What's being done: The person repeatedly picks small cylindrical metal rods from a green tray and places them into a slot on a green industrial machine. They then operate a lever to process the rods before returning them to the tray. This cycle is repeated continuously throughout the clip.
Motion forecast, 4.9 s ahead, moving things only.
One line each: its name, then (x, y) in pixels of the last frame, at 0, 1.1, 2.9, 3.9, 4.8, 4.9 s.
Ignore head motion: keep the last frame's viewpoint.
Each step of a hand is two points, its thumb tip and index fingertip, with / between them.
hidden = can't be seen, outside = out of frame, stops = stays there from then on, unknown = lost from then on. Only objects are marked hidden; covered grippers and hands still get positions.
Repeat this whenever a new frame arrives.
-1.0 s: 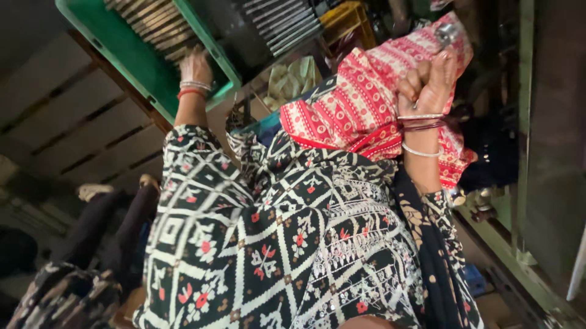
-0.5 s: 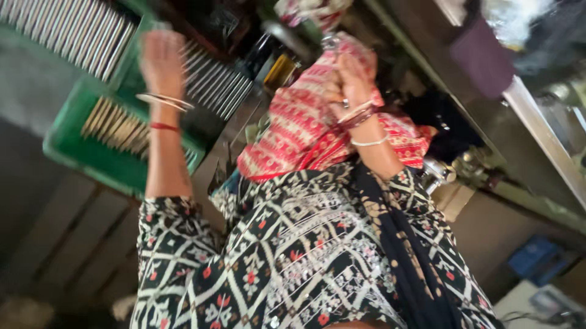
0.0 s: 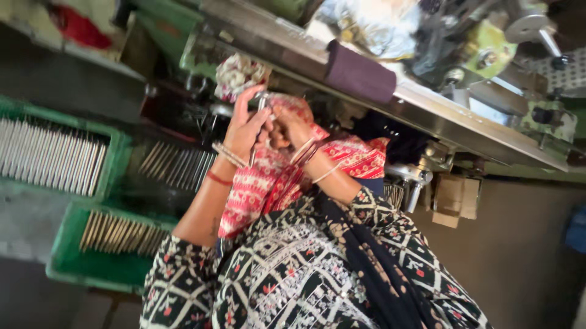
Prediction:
cylindrical metal rod: (255, 137) (212, 132) outside outside outside outside
small metal clamp collar: (262, 99) (250, 146) outside outside outside outside
machine lever with black knob: (548, 38) (548, 38) (548, 38) (532, 24) stops
left hand: (266, 112)/(260, 88) (264, 136)/(241, 142) outside outside outside outside
right hand: (276, 106)/(270, 119) (255, 126)/(253, 150) (579, 60)/(581, 56) (532, 65)/(540, 53) (534, 65)/(540, 55) (536, 62)/(540, 55)

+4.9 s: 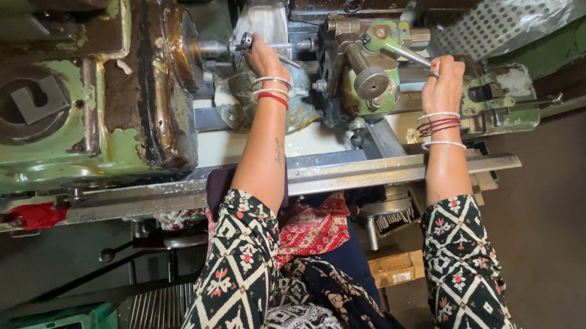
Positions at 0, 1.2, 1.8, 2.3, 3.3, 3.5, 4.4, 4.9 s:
cylindrical metal rod: (273, 55) (269, 43) (260, 47) (260, 46) (250, 38) (250, 38) hidden hidden
cylindrical metal rod: (274, 47) (254, 44) (255, 61) (251, 62) (65, 198) (114, 261) (159, 287) (176, 297)
small metal clamp collar: (245, 42) (246, 33) (238, 45) (231, 46) (219, 56) hidden hidden hidden
small metal clamp collar: (232, 50) (207, 49) (212, 64) (209, 66) (44, 209) (102, 272) (172, 263) (207, 230)
machine lever with black knob: (405, 53) (408, 51) (413, 48) (407, 52) (421, 55) (421, 55) hidden hidden
left hand: (250, 29)/(256, 36) (250, 19)/(258, 28) (234, 24)/(244, 29) (233, 23)/(241, 22) (80, 203)/(60, 199) (113, 254)/(98, 263) (174, 267)/(169, 264) (172, 293)/(174, 289)
right hand: (437, 70)/(437, 63) (433, 63)/(435, 68) (443, 58)/(440, 58) (447, 77)/(443, 54) (378, 198)/(374, 189) (278, 227)/(276, 224) (180, 248)/(179, 249) (214, 231)/(219, 234)

